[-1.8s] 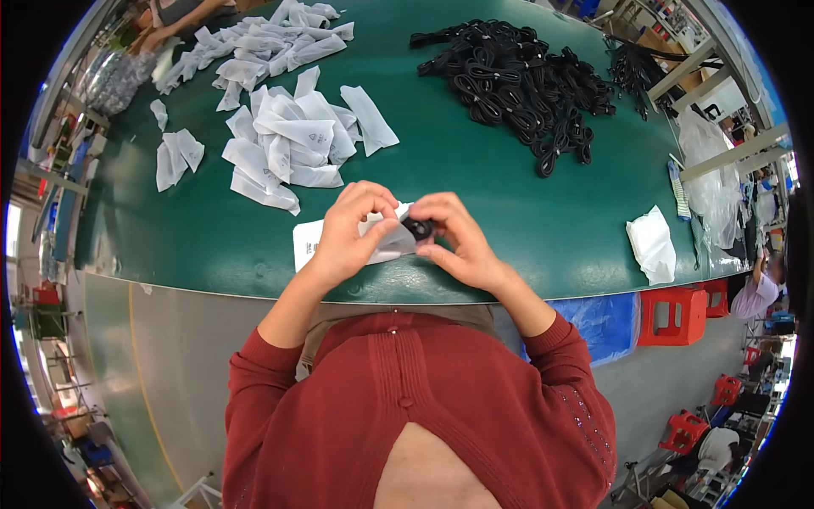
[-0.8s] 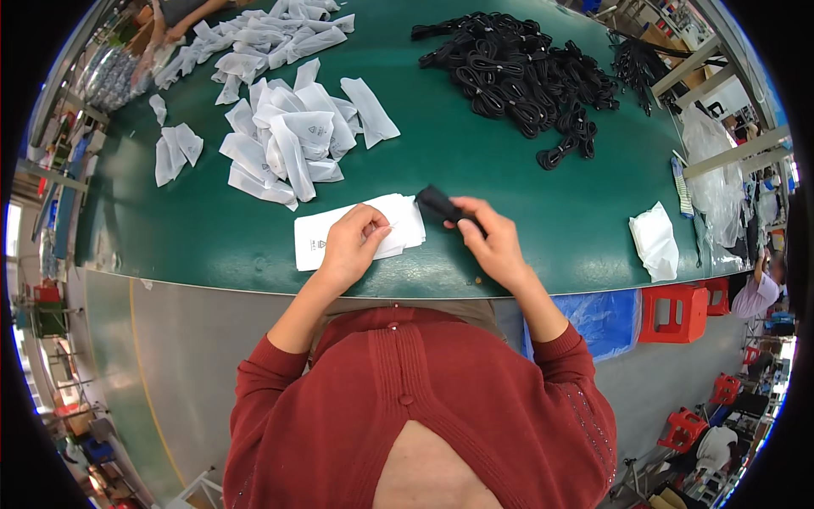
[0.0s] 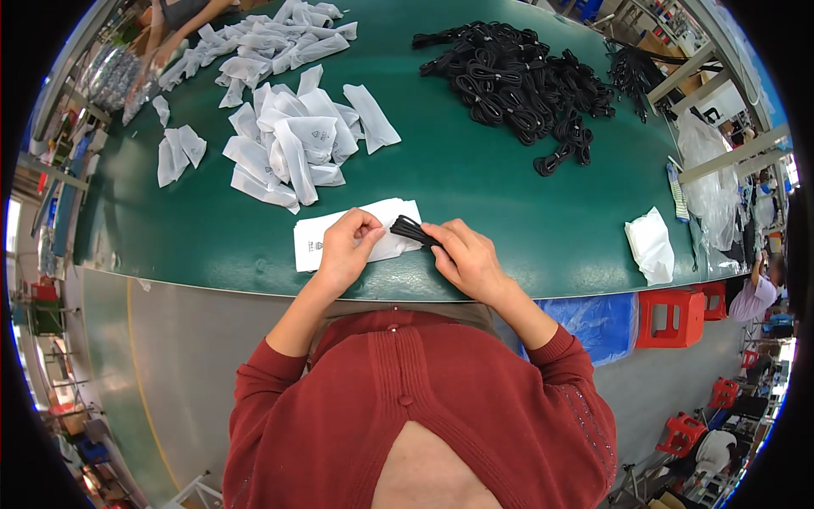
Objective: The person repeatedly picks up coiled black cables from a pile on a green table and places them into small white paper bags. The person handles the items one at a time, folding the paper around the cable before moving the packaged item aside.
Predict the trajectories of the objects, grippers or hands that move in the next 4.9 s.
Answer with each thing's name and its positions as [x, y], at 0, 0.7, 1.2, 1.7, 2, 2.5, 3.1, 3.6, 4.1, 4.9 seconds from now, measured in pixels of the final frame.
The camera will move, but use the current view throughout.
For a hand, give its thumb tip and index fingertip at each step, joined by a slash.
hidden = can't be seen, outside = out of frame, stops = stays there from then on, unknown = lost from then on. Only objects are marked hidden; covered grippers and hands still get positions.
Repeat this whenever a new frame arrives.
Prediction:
small white paper bag: [356, 233] [375, 238] [292, 122] [293, 132] [293, 132] [293, 132] [293, 132] [293, 132] [293, 132] hidden
coiled black cable: [552, 159] [552, 159] [561, 159] [492, 196] [434, 232] [431, 253] [442, 221] [420, 247] [405, 255] hidden
small white paper bag: hidden hidden [361, 233] [361, 233] [358, 234] [357, 235] [349, 228] [349, 236] [354, 244] [295, 139]
left hand: [381, 231]/[376, 229] [386, 225]/[380, 219] [322, 156]/[316, 140] [389, 231]/[386, 228] [382, 228]/[379, 227] [387, 235]/[384, 233] [372, 227]/[371, 225] [375, 229]/[374, 228] [384, 234]/[380, 232] [278, 93]/[289, 90]
right hand: [436, 246]/[428, 226] [414, 244]/[407, 212] [531, 163]/[548, 157] [502, 214]/[502, 197] [457, 246]/[448, 232] [452, 244]/[438, 243] [455, 226]/[451, 214] [435, 236]/[434, 254] [421, 249]/[418, 233] [510, 127]/[518, 112]

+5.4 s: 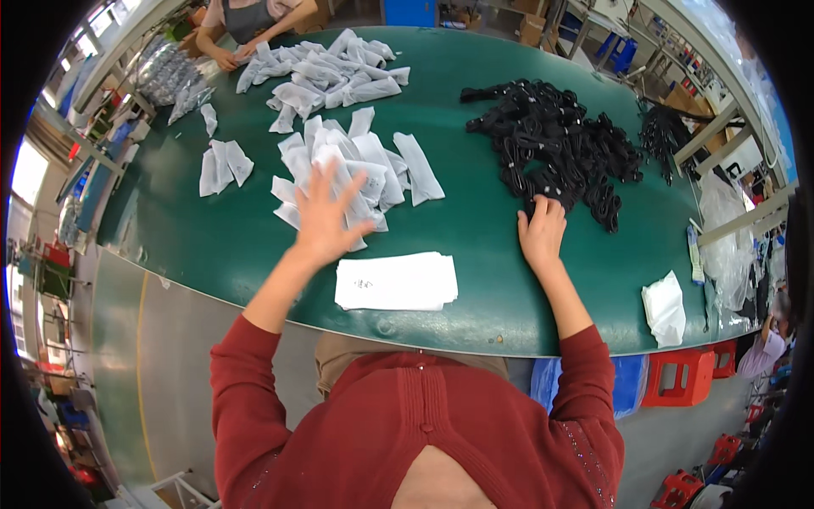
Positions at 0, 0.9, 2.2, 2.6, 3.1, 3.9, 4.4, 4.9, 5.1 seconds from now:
pile of white bagged cables: [341, 176] [315, 103] [314, 85] [297, 96] stops
pile of coiled black cables: [553, 146] [549, 138] [558, 151] [571, 185] stops
coiled black cable: [481, 93] [481, 93] [481, 93] [481, 93] [464, 108] [487, 257] [469, 276] [462, 285] [466, 282]
left hand: [368, 227]/[364, 178] [330, 148]/[327, 125] [326, 137]/[321, 112] [329, 176]/[324, 146] [335, 190]/[322, 162] [384, 256]/[384, 250] [424, 281]/[421, 268] [424, 278]/[419, 272] [427, 283]/[425, 274]
right hand: [523, 214]/[538, 197] [336, 146]/[354, 107] [491, 122]/[501, 104] [512, 163]/[514, 140] [470, 119]/[462, 103] [490, 267]/[492, 242] [472, 283]/[475, 259] [465, 293]/[468, 268] [467, 291]/[470, 266]

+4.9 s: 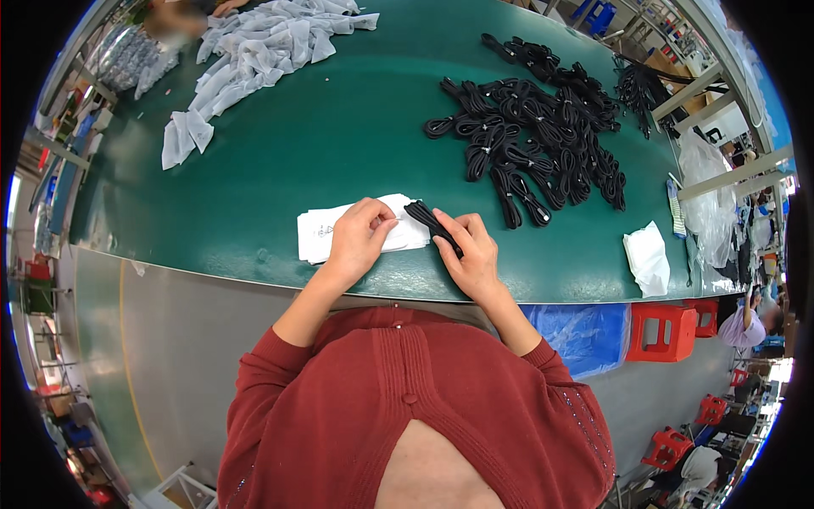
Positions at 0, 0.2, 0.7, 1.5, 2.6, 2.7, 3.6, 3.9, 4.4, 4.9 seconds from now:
small white paper bag: [361, 228] [361, 228] [359, 229] [363, 221] [312, 94] stops
coiled black cable: hidden hidden hidden hidden [457, 177] [440, 197] [420, 232] [422, 246] [421, 246] hidden
small white paper bag: hidden hidden hidden hidden [361, 231] [361, 231] [359, 230] [360, 237] [376, 236] [291, 100]
left hand: [394, 225]/[388, 220] [397, 231]/[394, 221] [393, 228]/[387, 225] [399, 238]/[397, 236] [397, 238]/[394, 229] [394, 235]/[390, 229] [382, 228]/[379, 225] [389, 237]/[388, 234] [389, 219]/[385, 217] [276, 75]/[280, 77]
right hand: [438, 238]/[439, 211] [440, 237]/[441, 209] [431, 243]/[433, 217] [429, 233]/[428, 233] [460, 194]/[469, 158] [443, 213]/[448, 178] [432, 243]/[418, 219] [425, 238]/[409, 236] [407, 258]/[408, 227] [511, 220]/[520, 200]

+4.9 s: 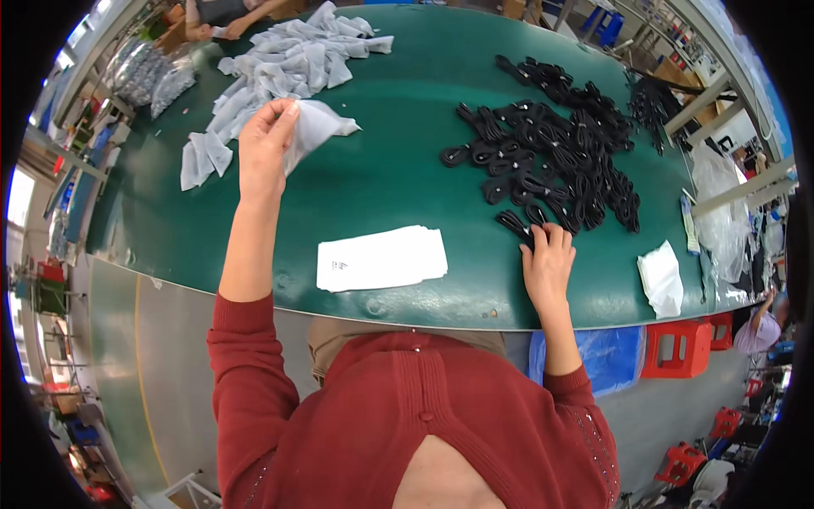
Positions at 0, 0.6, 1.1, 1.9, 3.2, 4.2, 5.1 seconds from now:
small white paper bag: [309, 131] [293, 133] stops
coiled black cable: [519, 229] [479, 238] [448, 254] [439, 274] hidden hidden hidden
small white paper bag: [382, 257] [382, 257] [377, 256] [386, 238] [344, 153] stops
coiled black cable: [539, 218] [539, 218] [539, 218] [539, 218] [539, 231] [446, 271] hidden
small white paper bag: hidden hidden hidden hidden [381, 255] [376, 256] [290, 160]
left hand: [293, 106]/[298, 107] [392, 240]/[392, 225] [406, 254]/[402, 249] [407, 263]/[408, 261] [397, 255]/[398, 244] [406, 266]/[406, 265] [379, 217]/[377, 202]
right hand: [527, 246]/[536, 227] [485, 252]/[488, 238] [456, 270]/[458, 250] [438, 268]/[439, 263] [538, 243]/[546, 228] [440, 253]/[435, 259] [484, 210]/[503, 205]

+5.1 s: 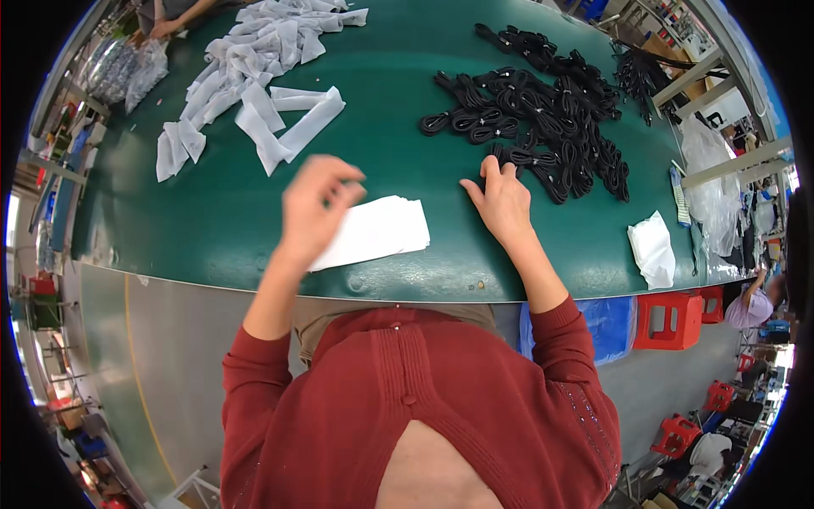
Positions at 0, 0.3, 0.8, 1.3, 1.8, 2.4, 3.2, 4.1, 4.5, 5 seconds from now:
small white paper bag: [262, 137] [242, 148] stops
coiled black cable: [490, 162] [464, 189] [416, 243] [404, 241] [408, 210] hidden hidden hidden hidden hidden
small white paper bag: [371, 232] [371, 232] [356, 235] [341, 227] [348, 201] [336, 162] [265, 139] stops
coiled black cable: hidden hidden hidden hidden hidden hidden [442, 210] [429, 252] [407, 222] hidden
small white paper bag: hidden hidden hidden hidden hidden [361, 233] [359, 232] [360, 243] [388, 230] [311, 103]
left hand: [356, 191]/[354, 175] [392, 236]/[388, 229] [383, 230]/[380, 227] [386, 230]/[381, 228] [373, 216]/[369, 213] [292, 137]/[305, 128] [390, 229]/[386, 227] [392, 243]/[389, 240] [379, 206]/[377, 206] [378, 216]/[379, 205]
right hand: [468, 180]/[487, 174] [473, 209]/[479, 196] [446, 261]/[436, 251] [420, 253]/[416, 240] [422, 234]/[413, 219] [450, 173]/[455, 154] [454, 227]/[449, 197] [426, 257]/[421, 245] [420, 247]/[415, 214] [490, 182]/[496, 175]

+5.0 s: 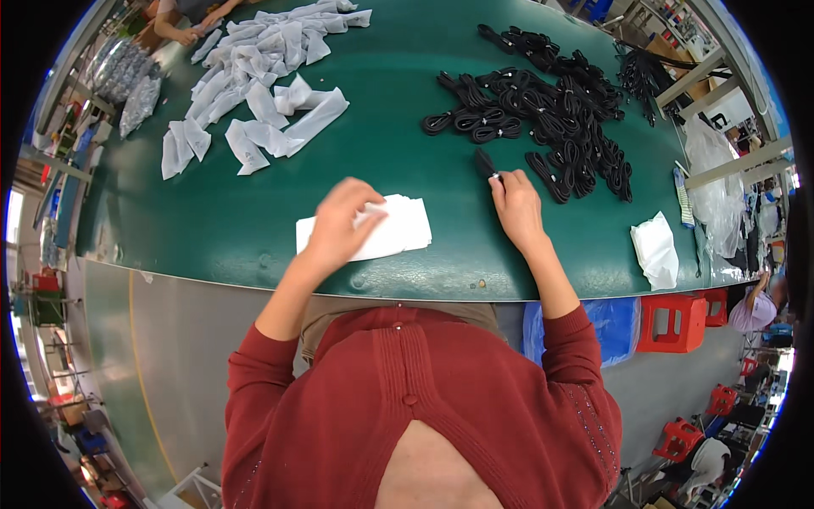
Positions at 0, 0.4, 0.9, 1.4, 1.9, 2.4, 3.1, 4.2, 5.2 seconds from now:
coiled black cable: [491, 173] [432, 219] [429, 250] [425, 234] hidden hidden hidden hidden hidden
small white paper bag: [366, 229] [361, 231] [361, 239] [365, 221] [317, 144] [302, 139] stops
coiled black cable: [548, 177] [548, 177] [548, 177] [548, 177] [545, 171] [529, 178] [425, 231] hidden hidden
small white paper bag: hidden hidden hidden hidden [363, 230] [363, 230] [359, 230] [332, 136] [332, 136]
coiled black cable: [440, 122] [440, 122] [440, 122] [440, 122] [440, 122] [440, 122] [440, 122] [460, 128] [426, 241]
left hand: [379, 214]/[380, 203] [390, 231]/[386, 228] [393, 235]/[390, 232] [394, 225]/[389, 222] [302, 136]/[292, 117] [385, 225]/[382, 220] [381, 224]/[378, 222] [386, 224]/[383, 206] [389, 233]/[388, 230]
right hand: [492, 181]/[498, 174] [443, 225]/[435, 199] [431, 240]/[419, 236] [418, 249]/[414, 220] [538, 183]/[551, 171] [531, 182]/[536, 180] [431, 242]/[419, 219] [446, 155]/[464, 139] [431, 239]/[425, 230]

